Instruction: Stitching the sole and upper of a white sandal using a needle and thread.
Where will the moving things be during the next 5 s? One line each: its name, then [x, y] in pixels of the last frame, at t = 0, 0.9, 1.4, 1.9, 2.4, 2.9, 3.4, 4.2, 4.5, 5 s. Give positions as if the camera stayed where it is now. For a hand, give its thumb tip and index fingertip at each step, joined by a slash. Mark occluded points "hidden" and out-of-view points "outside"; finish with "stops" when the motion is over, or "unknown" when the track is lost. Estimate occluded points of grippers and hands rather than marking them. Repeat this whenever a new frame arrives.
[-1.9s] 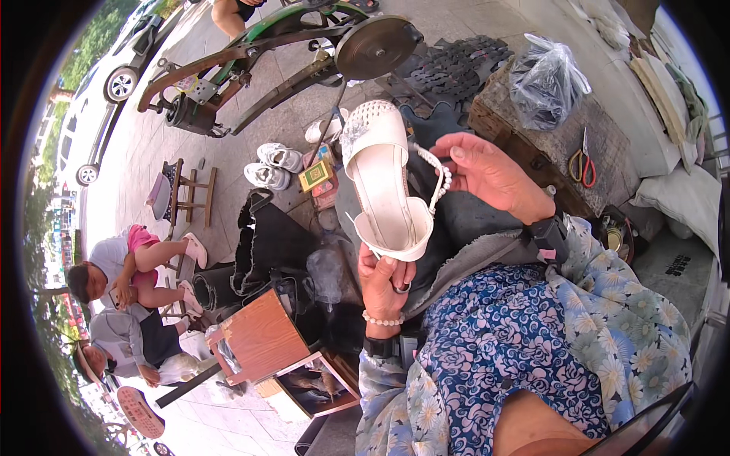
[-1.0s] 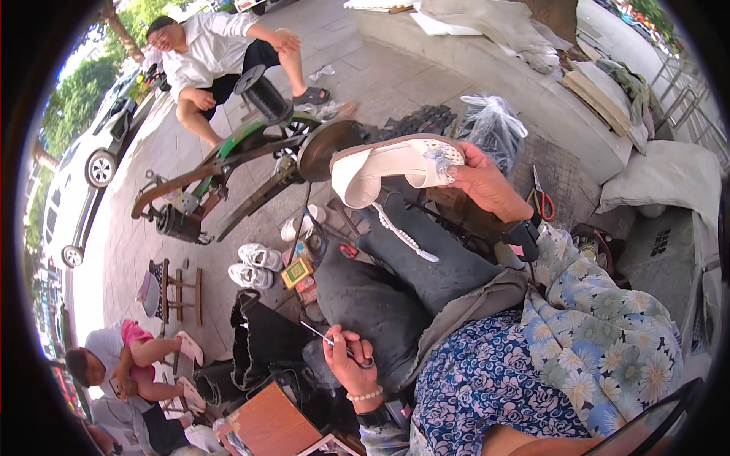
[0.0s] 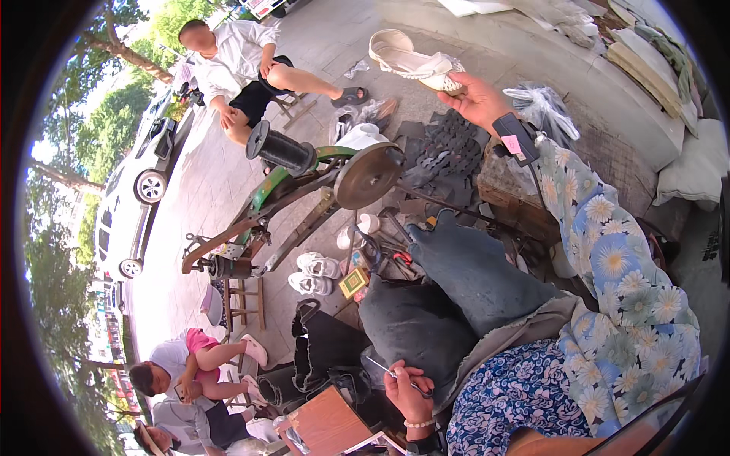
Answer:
white sandal with beaded strap: [415, 63] [352, 75] [349, 77] [341, 82] [243, 112] stops
metal stitching awl: [398, 377] [391, 396] [390, 395] [394, 402] [398, 397] [400, 375] stops
left hand: [397, 368]/[402, 362] [391, 387]/[396, 385] [390, 386]/[401, 388] [394, 393]/[402, 393] [398, 391]/[402, 387] [404, 367]/[407, 362] stops
right hand: [451, 72]/[445, 73] [374, 88]/[374, 90] [366, 87]/[366, 89] [361, 93]/[362, 93] [429, 117]/[427, 115] [436, 237]/[433, 243] stops

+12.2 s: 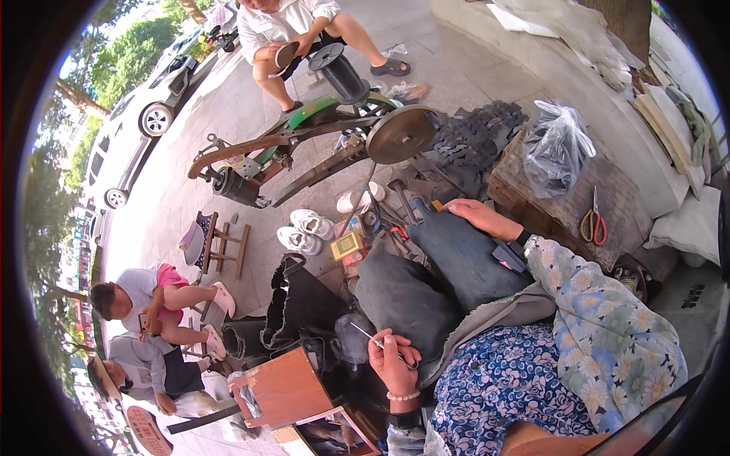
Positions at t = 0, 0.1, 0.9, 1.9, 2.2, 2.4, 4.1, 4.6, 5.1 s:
right hand: [453, 207]/[446, 213] [453, 208]/[446, 213] [454, 207]/[446, 212] [453, 207]/[447, 213] [453, 207]/[447, 213] [453, 207]/[447, 213] [465, 138]/[454, 140] [472, 140]/[462, 140] [466, 171]/[457, 172]

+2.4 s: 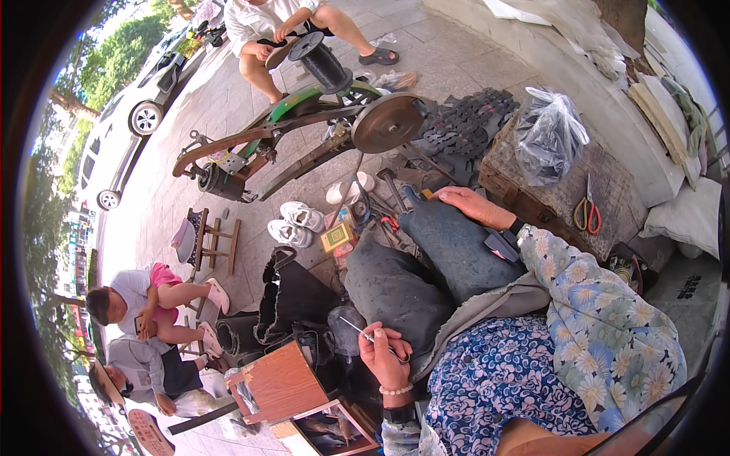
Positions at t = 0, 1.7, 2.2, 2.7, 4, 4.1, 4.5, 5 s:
right hand: [443, 196]/[438, 202] [454, 125]/[443, 127] [462, 127]/[451, 128] [455, 159]/[447, 161] unknown

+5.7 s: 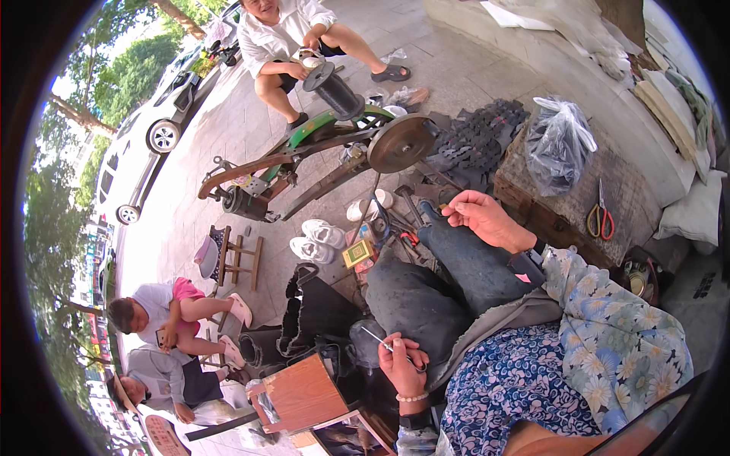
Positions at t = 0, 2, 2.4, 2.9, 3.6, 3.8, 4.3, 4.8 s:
right hand: [460, 204]/[452, 205] [463, 206]/[456, 206] [463, 207]/[455, 207] [464, 206]/[456, 206] [463, 206]/[456, 207] [463, 207]/[456, 207] [464, 207]/[456, 206] [466, 191]/[459, 191]

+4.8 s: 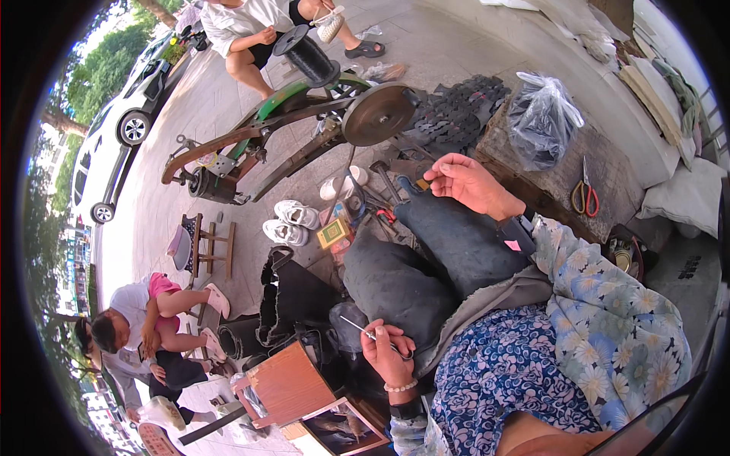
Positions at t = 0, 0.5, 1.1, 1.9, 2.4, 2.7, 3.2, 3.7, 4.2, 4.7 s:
white sandal with beaded strap: [327, 23] [327, 23] [363, 42] [440, 238] [427, 283] [425, 286] [466, 270] [437, 283] [411, 305] [397, 311]
metal stitching awl: [375, 337] [375, 339] [373, 346] [363, 339] [386, 315] [390, 326] [439, 330] [391, 320] [370, 319] [357, 331]
left hand: [379, 328]/[381, 321] [377, 333]/[380, 326] [376, 337]/[380, 332] [361, 334]/[364, 322] [407, 310]/[397, 301] [406, 319]/[403, 308] [455, 337]/[456, 319] [416, 315]/[404, 303] [394, 312]/[380, 305] [380, 315]/[373, 308]
right hand: [447, 165]/[438, 165] [418, 54]/[410, 56] [370, 59]/[364, 48] [488, 209]/[462, 190] [414, 232]/[400, 228] [391, 213]/[385, 227] [434, 154]/[422, 179] [392, 200]/[393, 220] [361, 233]/[358, 256] [440, 242]/[399, 228]

